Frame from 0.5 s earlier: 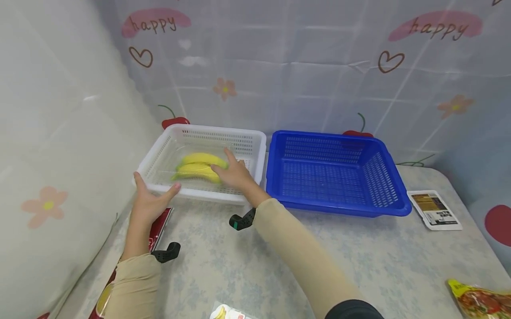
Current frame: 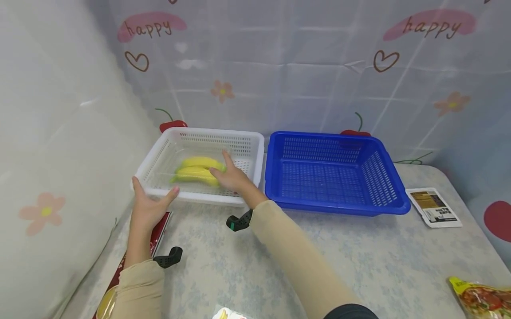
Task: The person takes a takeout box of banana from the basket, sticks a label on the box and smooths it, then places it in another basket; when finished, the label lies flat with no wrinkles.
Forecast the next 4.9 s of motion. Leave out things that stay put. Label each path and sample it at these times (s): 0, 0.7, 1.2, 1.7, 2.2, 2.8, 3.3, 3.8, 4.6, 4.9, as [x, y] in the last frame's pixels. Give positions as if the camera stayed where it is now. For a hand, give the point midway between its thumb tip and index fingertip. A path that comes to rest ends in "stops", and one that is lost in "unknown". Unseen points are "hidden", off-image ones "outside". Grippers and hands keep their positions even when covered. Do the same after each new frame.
clear plastic box of bananas: [196, 167] [200, 167] [201, 154] [215, 150] [229, 152] [248, 160] [256, 166] [260, 175] [267, 196] [268, 207]
left hand: [156, 182] [156, 183] [156, 182] [156, 181] [156, 181] [157, 182] [159, 171] [212, 174] [225, 187] [225, 199]
right hand: [219, 157] [221, 153] [225, 141] [244, 136] [265, 138] [287, 148] [296, 155] [302, 164] [309, 186] [311, 198]

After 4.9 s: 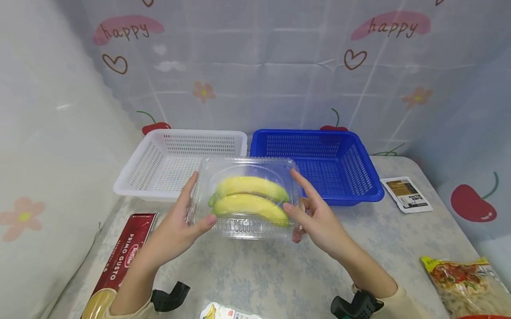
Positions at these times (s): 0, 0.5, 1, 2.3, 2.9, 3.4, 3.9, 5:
clear plastic box of bananas: [248, 198] [250, 216] [258, 235] [302, 244] [312, 243] [313, 242] stops
left hand: [208, 194] [210, 214] [221, 235] [270, 242] [280, 241] [283, 239] [284, 237] [237, 249]
right hand: [290, 189] [294, 207] [303, 228] [343, 240] [353, 238] [355, 235] [356, 234] [345, 226]

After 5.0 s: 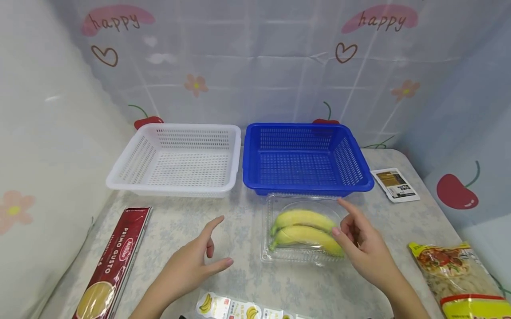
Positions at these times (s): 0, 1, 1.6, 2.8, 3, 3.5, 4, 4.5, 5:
white banana sticker label: [214, 306] [214, 308] [216, 290] [216, 288] stops
backing strip of banana stickers: [257, 313] outside [247, 311] stops
left hand: [232, 240] [206, 301] [210, 283] stops
right hand: [336, 215] [226, 273] [219, 275] [219, 284] stops

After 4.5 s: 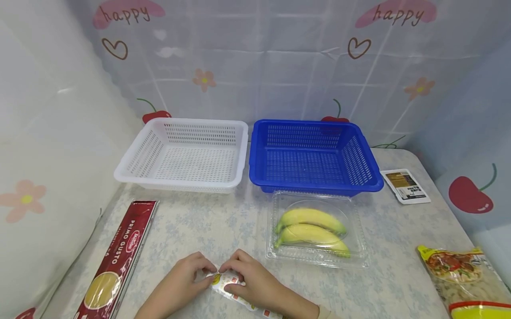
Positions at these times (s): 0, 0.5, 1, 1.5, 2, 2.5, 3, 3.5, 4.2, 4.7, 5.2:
white banana sticker label: [224, 282] [223, 283] [219, 286] [209, 280] [217, 267] [238, 247] [276, 222] [308, 215] [318, 219] stops
backing strip of banana stickers: [251, 305] [250, 305] [250, 307] [251, 309] [264, 304] stops
left hand: [219, 278] [218, 280] [215, 283] [205, 276] [212, 263] [232, 245] [271, 220] [304, 213] [314, 215] [313, 217] [311, 223]
right hand: [223, 281] [222, 282] [221, 286] [220, 282] [223, 268] [246, 246] [285, 223] [317, 214] [327, 218] [326, 219] [328, 225]

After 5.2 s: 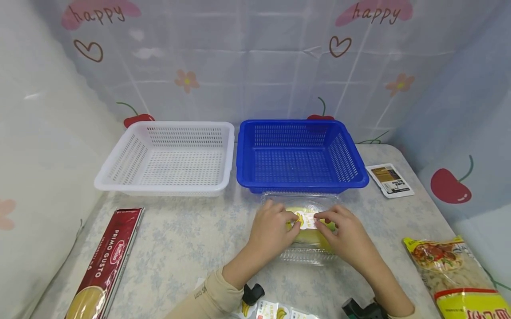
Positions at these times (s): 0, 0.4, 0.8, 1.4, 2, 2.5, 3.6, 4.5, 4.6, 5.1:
clear plastic box of bananas: [303, 229] [303, 229] [303, 229] [303, 229] [303, 229] [308, 228] [305, 231] [301, 244] [301, 248] [294, 229]
white banana sticker label: [306, 220] [306, 220] [306, 218] [306, 220] [306, 220] [306, 220] [304, 223] [301, 237] [301, 241] [294, 220]
left hand: [300, 222] [296, 224] [301, 219] [295, 223] [282, 223] [278, 222] [275, 226] [264, 238] [262, 239] [248, 219]
right hand: [317, 223] [320, 225] [315, 220] [319, 220] [348, 186] [359, 163] unknown

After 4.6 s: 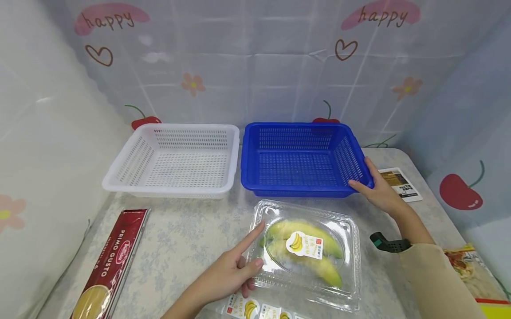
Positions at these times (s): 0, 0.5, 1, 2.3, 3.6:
clear plastic box of bananas: [304, 252] [297, 233] [299, 193] [302, 153] [300, 160]
white banana sticker label: [304, 245] [297, 224] [298, 184] [304, 144] [301, 151]
left hand: [265, 242] [251, 222] [254, 185] [277, 142] [278, 151]

